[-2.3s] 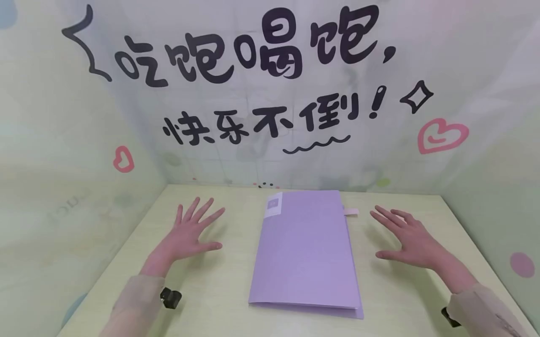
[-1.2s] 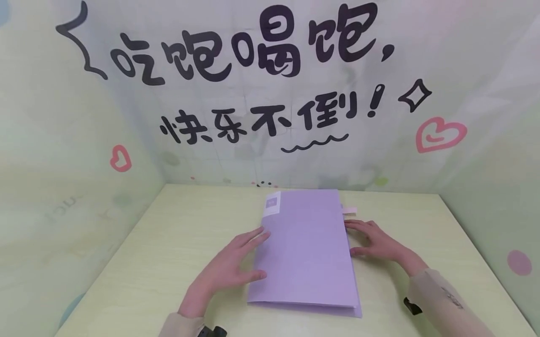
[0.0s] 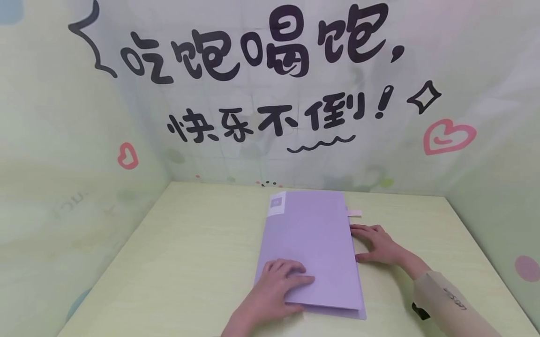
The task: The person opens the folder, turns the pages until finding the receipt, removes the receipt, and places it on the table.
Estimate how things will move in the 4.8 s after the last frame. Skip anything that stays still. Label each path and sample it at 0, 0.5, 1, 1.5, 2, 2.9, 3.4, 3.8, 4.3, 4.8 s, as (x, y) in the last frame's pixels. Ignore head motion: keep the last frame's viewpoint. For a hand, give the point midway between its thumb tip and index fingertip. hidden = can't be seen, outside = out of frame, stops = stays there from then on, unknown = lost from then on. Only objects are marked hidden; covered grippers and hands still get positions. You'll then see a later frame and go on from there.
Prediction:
purple folder: (308, 250) (309, 248) (306, 249) (303, 250) (295, 251) (275, 247) (268, 246) (265, 246) stops
left hand: (302, 294) (293, 288) (281, 281) (265, 276) (248, 271) (208, 260) (175, 250) (161, 253) (152, 257) (152, 262)

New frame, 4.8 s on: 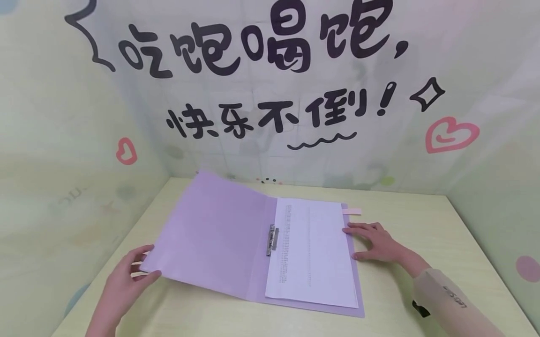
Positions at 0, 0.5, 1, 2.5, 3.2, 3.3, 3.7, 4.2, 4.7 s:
left hand: (151, 258) (158, 267) (173, 271) (183, 270) stops
right hand: (341, 243) (341, 243) (341, 243) (330, 211) (331, 218) (331, 217) (330, 217) stops

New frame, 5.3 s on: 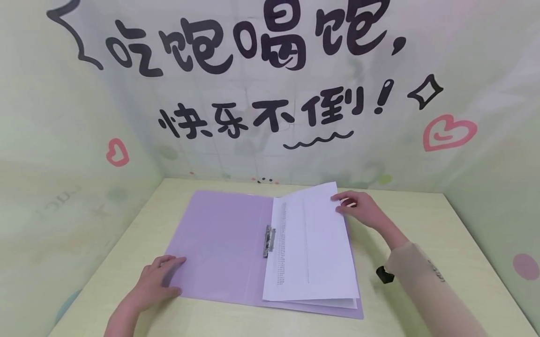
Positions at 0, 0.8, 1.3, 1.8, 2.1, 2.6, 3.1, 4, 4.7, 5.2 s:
white printed sheet: (310, 242) (298, 237) (271, 235) (250, 238) (237, 241) (232, 246) (233, 248) (233, 247) (234, 247) (239, 244)
left hand: (177, 274) (176, 275) (175, 276) (176, 276) (176, 276) (176, 276) (176, 276) (175, 273) (200, 269) (204, 282)
right hand: (327, 204) (299, 180) (264, 173) (240, 180) (224, 192) (218, 209) (218, 217) (219, 226) stops

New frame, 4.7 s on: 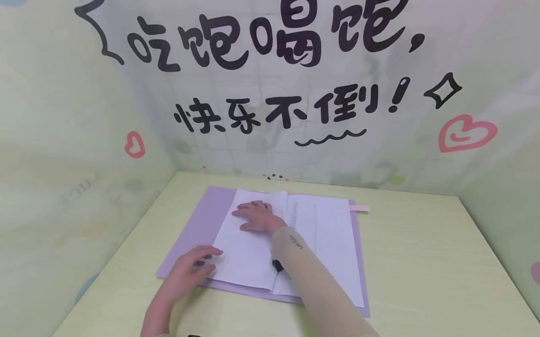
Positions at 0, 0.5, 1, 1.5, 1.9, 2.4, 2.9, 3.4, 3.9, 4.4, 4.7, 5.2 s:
left hand: (211, 261) (214, 273) stops
right hand: (229, 220) (231, 220) (248, 208) (282, 198) (310, 201) (333, 210) (339, 219) (340, 213) (341, 212) (342, 211) (343, 213) (342, 216)

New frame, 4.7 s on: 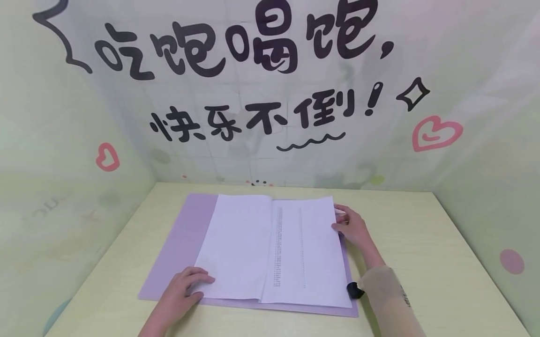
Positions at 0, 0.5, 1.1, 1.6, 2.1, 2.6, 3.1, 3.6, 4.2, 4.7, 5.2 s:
white printed sheet: (305, 251) (303, 252) (307, 252) (303, 250) (307, 249) (306, 247) (304, 245) (296, 245) (275, 245) (257, 243) (240, 242)
right hand: (326, 215) (325, 218) (324, 215) (324, 213) (325, 210) (324, 216) (322, 209) (314, 197) (277, 181) (252, 179) (228, 188)

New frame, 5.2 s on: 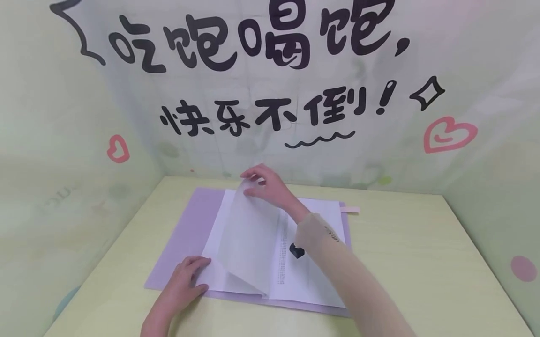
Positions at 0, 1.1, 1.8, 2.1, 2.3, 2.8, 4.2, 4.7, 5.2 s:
white printed sheet: (251, 236) (237, 240) (236, 243) (237, 244) (236, 244) (237, 244) (241, 242) stops
right hand: (235, 184) (216, 210) (216, 216) (215, 217) (216, 220) (216, 222) (243, 196) (285, 196) (320, 216)

